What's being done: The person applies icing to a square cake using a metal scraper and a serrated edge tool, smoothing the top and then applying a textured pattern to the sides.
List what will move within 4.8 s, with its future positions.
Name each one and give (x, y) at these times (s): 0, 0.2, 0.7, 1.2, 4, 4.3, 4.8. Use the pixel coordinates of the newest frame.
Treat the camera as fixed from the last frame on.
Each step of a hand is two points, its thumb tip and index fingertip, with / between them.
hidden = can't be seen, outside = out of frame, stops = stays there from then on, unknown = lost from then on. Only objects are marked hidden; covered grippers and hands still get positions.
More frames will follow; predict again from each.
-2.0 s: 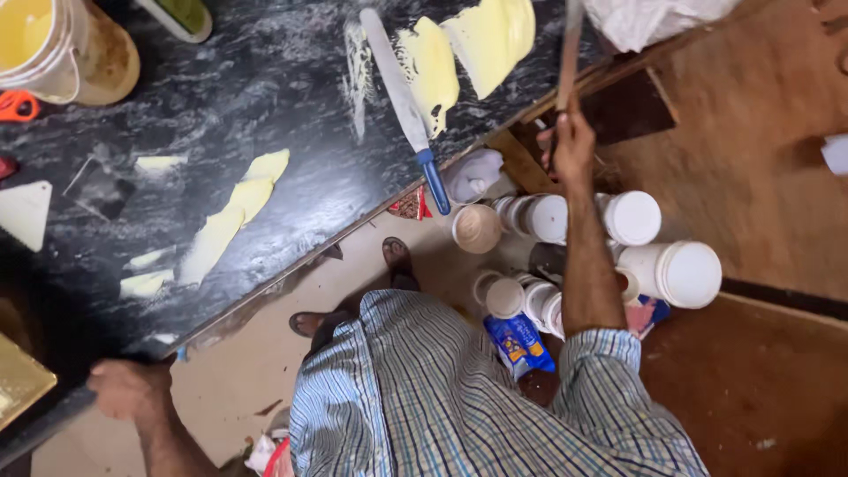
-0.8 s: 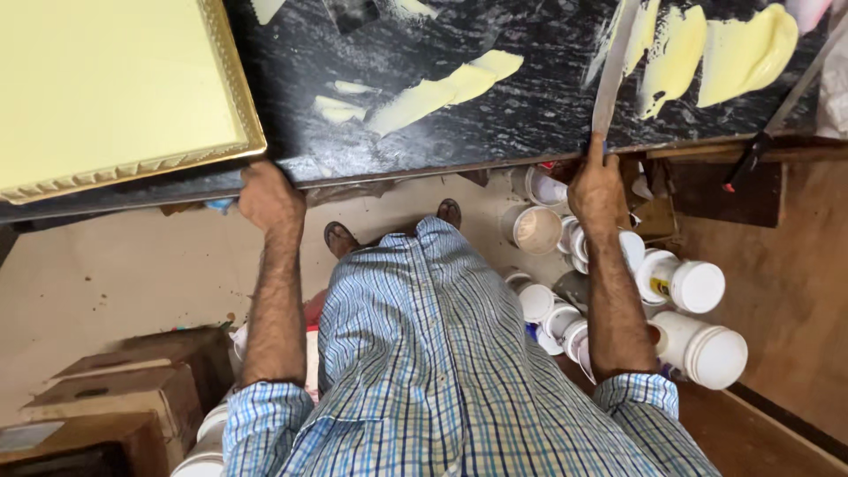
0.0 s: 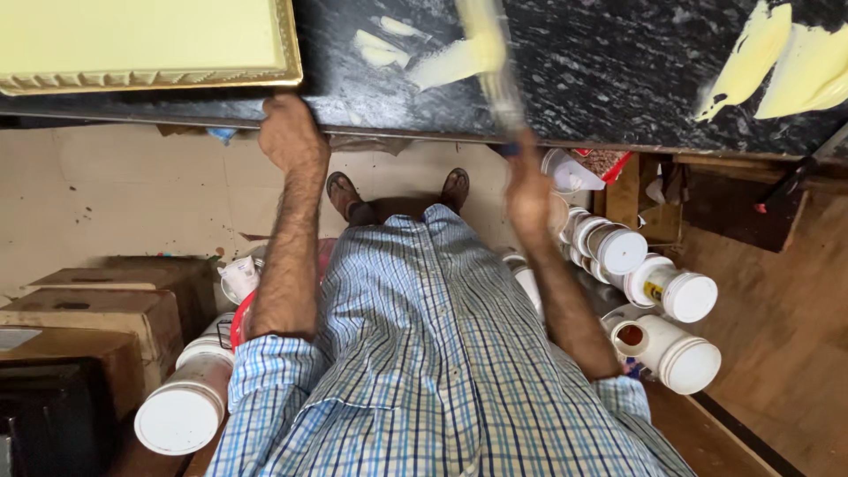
blue-handled palette knife: (497, 77) (391, 107) (622, 79) (753, 73) (664, 48) stops
grey wiping cloth: hidden hidden hidden hidden outside (138, 111) (407, 188)
left hand: (288, 113)/(280, 113) (291, 117)/(276, 108) (308, 119)/(269, 96) (295, 114)/(240, 90) outside (108, 100)/(124, 106) (409, 237)/(407, 172)
right hand: (519, 161)/(533, 124) (448, 176)/(449, 147) (602, 153)/(617, 121) (720, 124)/(739, 109) (402, 206)/(405, 179) (343, 206)/(336, 179) (406, 213)/(405, 191)

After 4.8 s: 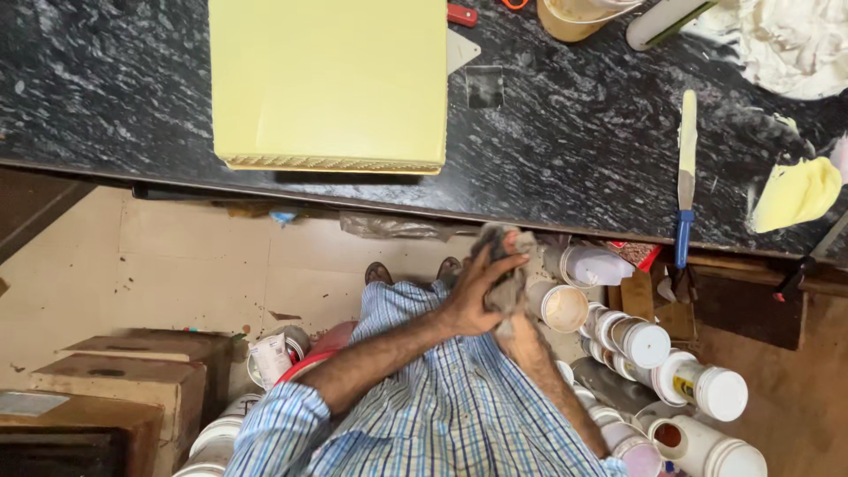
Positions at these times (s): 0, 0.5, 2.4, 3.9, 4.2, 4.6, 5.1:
square yellow cake on gold board: (329, 73) (329, 73) (329, 73) (329, 73) (329, 73) (329, 73) (362, 100)
grey wiping cloth: (504, 268) (504, 231) (468, 148) stops
yellow piping bag with metal nozzle: hidden hidden hidden hidden hidden (656, 25) (673, 265)
left hand: (522, 309)/(526, 252) (499, 224)/(507, 214) (441, 130)/(415, 112) (456, 125)/(428, 100) (458, 131)/(430, 104) (468, 144)/(444, 113) (460, 209)/(437, 163)
right hand: (495, 290)/(489, 271) (517, 240)/(554, 220) outside outside outside outside (764, 268)/(738, 261)

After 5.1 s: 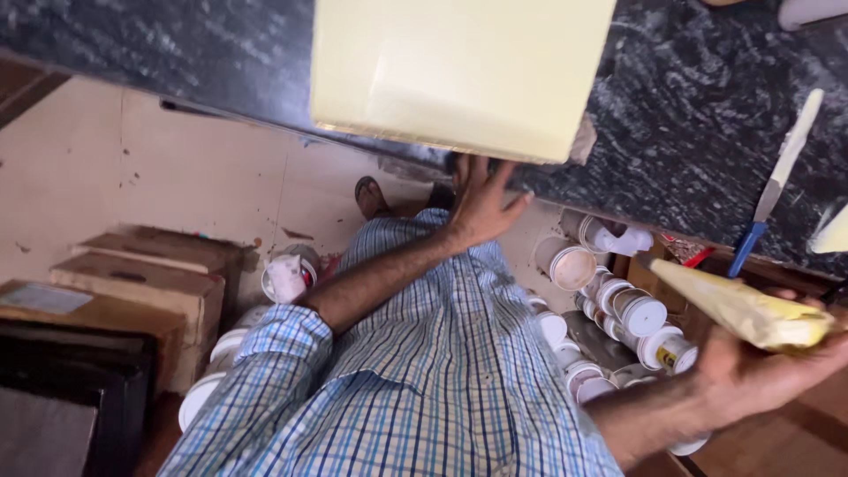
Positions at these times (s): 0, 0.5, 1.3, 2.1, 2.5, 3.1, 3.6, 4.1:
square yellow cake on gold board: (457, 60) (440, 63) (453, 45) (408, 71) (424, 77) (448, 68) (419, 92) (374, 86)
yellow piping bag with metal nozzle: (742, 307) (766, 255) (778, 259) (630, 142) (651, 123) (766, 150) (768, 234) (588, 237)
left hand: (529, 200)/(517, 145) (399, 149)/(382, 95) (328, 119)/(333, 82) (304, 51)/(334, 38) (289, 67)/(341, 52) (285, 127)/(323, 88) (369, 197)/(370, 146) (372, 203)/(373, 159)
right hand: (843, 338)/(816, 323) outside/(839, 263) outside (618, 133)/(606, 73) (655, 103)/(625, 49) outside/(844, 129) outside (758, 240)/(697, 246)

